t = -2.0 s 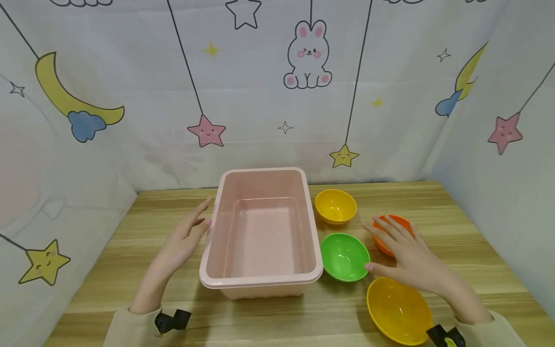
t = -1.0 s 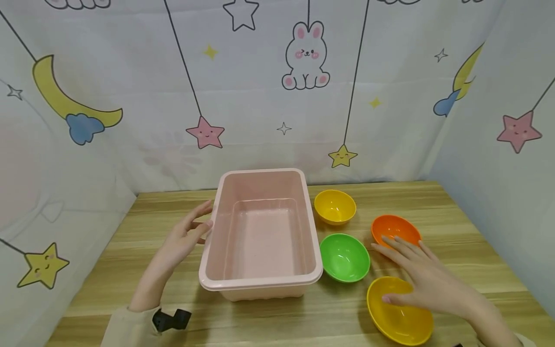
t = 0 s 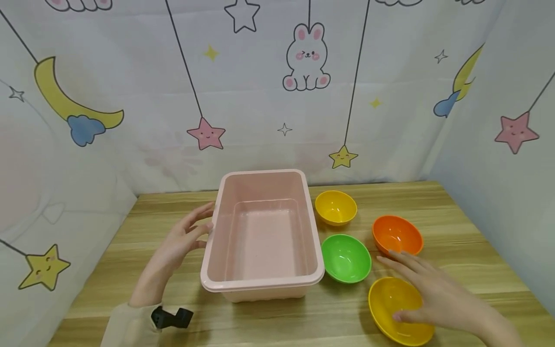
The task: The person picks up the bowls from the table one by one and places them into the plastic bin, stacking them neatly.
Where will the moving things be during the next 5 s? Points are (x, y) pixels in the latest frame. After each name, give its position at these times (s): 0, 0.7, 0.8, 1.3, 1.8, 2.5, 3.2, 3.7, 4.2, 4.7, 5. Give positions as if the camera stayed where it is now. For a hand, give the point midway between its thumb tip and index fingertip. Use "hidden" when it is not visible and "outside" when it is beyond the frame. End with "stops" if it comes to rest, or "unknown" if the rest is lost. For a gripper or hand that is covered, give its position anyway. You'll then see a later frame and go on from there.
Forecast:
yellow plastic bowl: (401, 311) (401, 311) (401, 311) (401, 311) (401, 311) (401, 311) (400, 311) (399, 309) (398, 305) (395, 301) (389, 298)
right hand: (376, 285) (374, 293) (373, 295) (372, 303) (368, 309) (367, 311) (366, 311) (367, 308) (367, 304) (362, 301) (356, 298)

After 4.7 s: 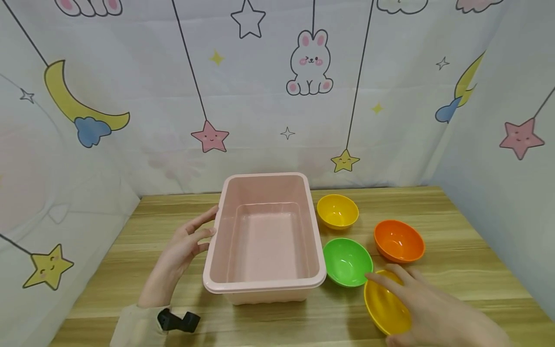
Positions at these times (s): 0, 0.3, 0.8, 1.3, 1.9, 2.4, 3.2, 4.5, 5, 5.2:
yellow plastic bowl: (397, 305) (391, 302) (383, 292) (374, 276) (363, 262) (351, 247) (336, 235) (314, 219) (305, 214) (303, 213)
right hand: (364, 304) (359, 301) (354, 293) (344, 280) (334, 268) (326, 249) (314, 238) (293, 223) (284, 218) (282, 218)

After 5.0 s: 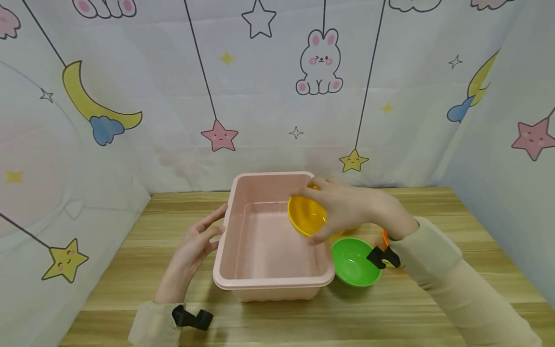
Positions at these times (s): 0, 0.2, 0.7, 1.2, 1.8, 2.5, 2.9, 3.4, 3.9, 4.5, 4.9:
yellow plastic bowl: (315, 213) (313, 212) (307, 207) (296, 206) (285, 206) (275, 205) (271, 207) (269, 212) (265, 215) (264, 218) (263, 220)
right hand: (294, 217) (292, 216) (286, 210) (275, 209) (265, 209) (255, 206) (251, 208) (250, 211) (248, 215) (248, 216) (246, 219)

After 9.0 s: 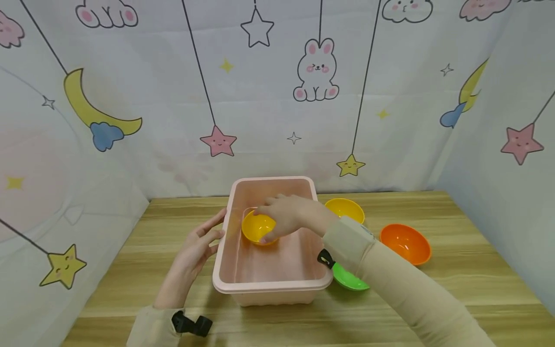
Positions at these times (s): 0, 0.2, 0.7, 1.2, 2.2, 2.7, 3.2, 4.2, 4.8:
right hand: (253, 227) (254, 227) (261, 229) (268, 227) (286, 223) (296, 222) (307, 224) (323, 234) (327, 250)

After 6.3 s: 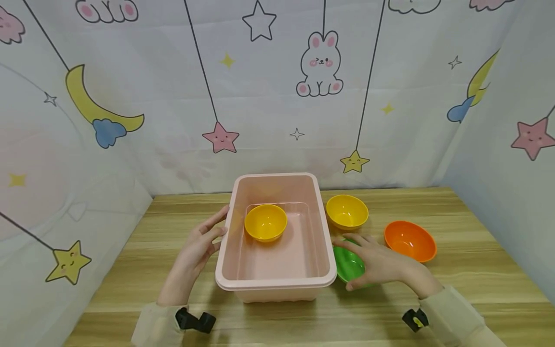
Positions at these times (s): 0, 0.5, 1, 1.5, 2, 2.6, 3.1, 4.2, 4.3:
green plastic bowl: (358, 263) (358, 263) (358, 263) (358, 263) (357, 262) (359, 262) (361, 258) (365, 252) (365, 252)

